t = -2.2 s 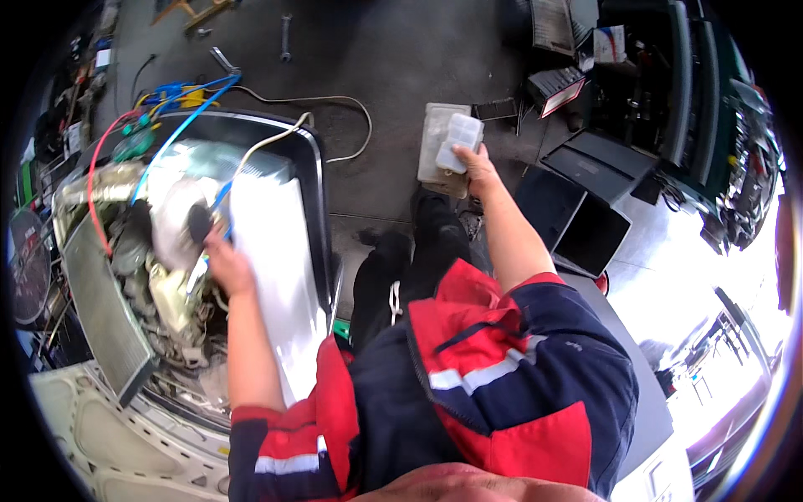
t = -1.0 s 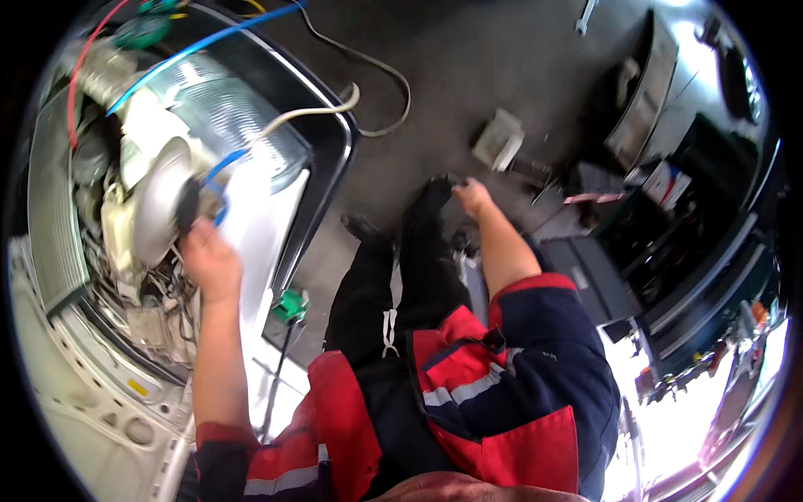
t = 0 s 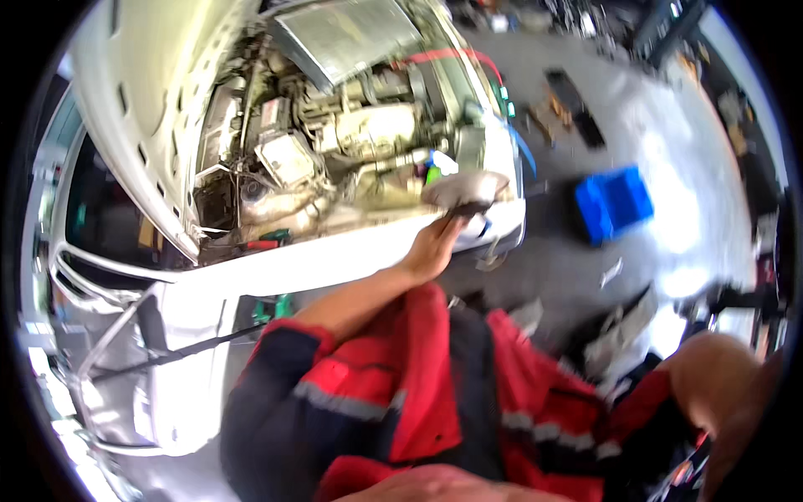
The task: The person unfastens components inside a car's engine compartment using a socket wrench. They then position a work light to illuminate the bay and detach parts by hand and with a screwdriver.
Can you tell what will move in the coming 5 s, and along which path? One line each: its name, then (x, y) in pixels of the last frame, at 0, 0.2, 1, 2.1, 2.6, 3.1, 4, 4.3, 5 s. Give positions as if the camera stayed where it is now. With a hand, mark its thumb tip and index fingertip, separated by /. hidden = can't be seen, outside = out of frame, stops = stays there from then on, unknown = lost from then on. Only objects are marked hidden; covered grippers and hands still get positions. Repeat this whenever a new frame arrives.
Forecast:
round metal work light with cord: (465, 195) (413, 204) (374, 183) hidden (254, 108) (225, 147) (237, 148) stops
red-handled screwdriver: (260, 245) (260, 245) (260, 245) (262, 269) (249, 274) (268, 247) (210, 202) stops
left hand: (453, 233)/(460, 220) (429, 232)/(438, 218) (383, 216)/(400, 211) (254, 259)/(245, 269) (241, 259)/(240, 268) (256, 233)/(256, 238) (208, 210)/(209, 200) (202, 204)/(202, 199) (204, 199)/(208, 194)

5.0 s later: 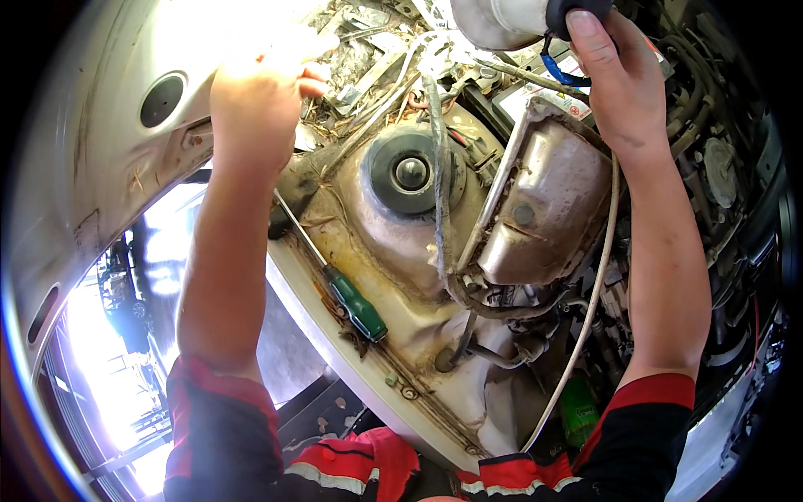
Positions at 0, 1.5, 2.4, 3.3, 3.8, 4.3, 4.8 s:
round metal work light with cord: (518, 20) (543, 20) (564, 10) outside outside outside outside
red-handled screwdriver: (341, 39) (329, 82) (336, 94) (336, 97) (338, 85) (332, 67) (292, 139)
left hand: (302, 56)/(327, 48) (331, 95)/(322, 99) (334, 112)/(325, 108) (327, 116)/(321, 112) (329, 106)/(322, 105) (317, 94)/(296, 101) (286, 170)/(293, 153)
right hand: (575, 17)/outside (585, 22)/(571, 29) (607, 13)/(593, 34) (572, 5)/(575, 38) (564, 15)/(572, 42) (561, 14)/(570, 43) (564, 8)/(573, 40)

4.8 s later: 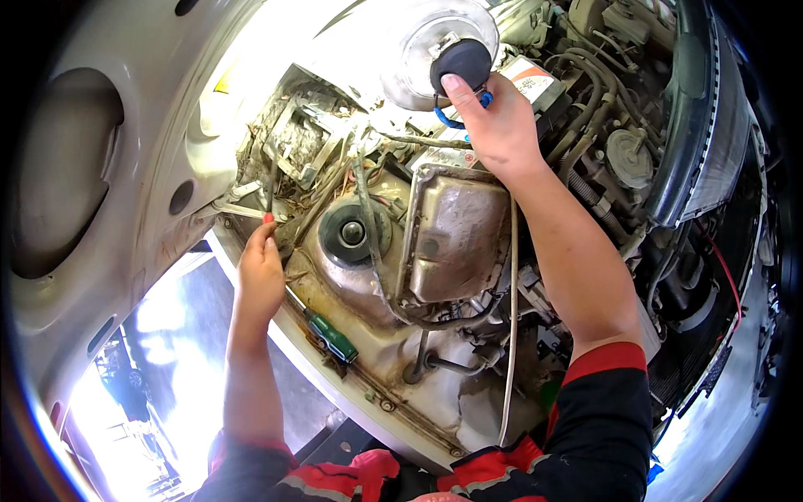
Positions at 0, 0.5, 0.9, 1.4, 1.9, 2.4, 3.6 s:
round metal work light with cord: (443, 56) (447, 57) (469, 59) (611, 262) (668, 249) (630, 248) (682, 254)
red-handled screwdriver: (269, 216) (292, 233) (292, 252) (292, 252) (292, 252) (292, 252) hidden
left hand: (267, 240)/(270, 224) (305, 288)/(289, 258) (331, 353)/(326, 333) (392, 441)/(390, 423) (374, 288)/(368, 274) (331, 97)/(336, 110) (334, 81)/(342, 92)
right hand: (440, 82)/(464, 97) (445, 84)/(466, 97) (498, 91)/(491, 123) (616, 328)/(604, 278) (678, 277)/(652, 279) (651, 274)/(627, 269) (545, 305)/(556, 285)

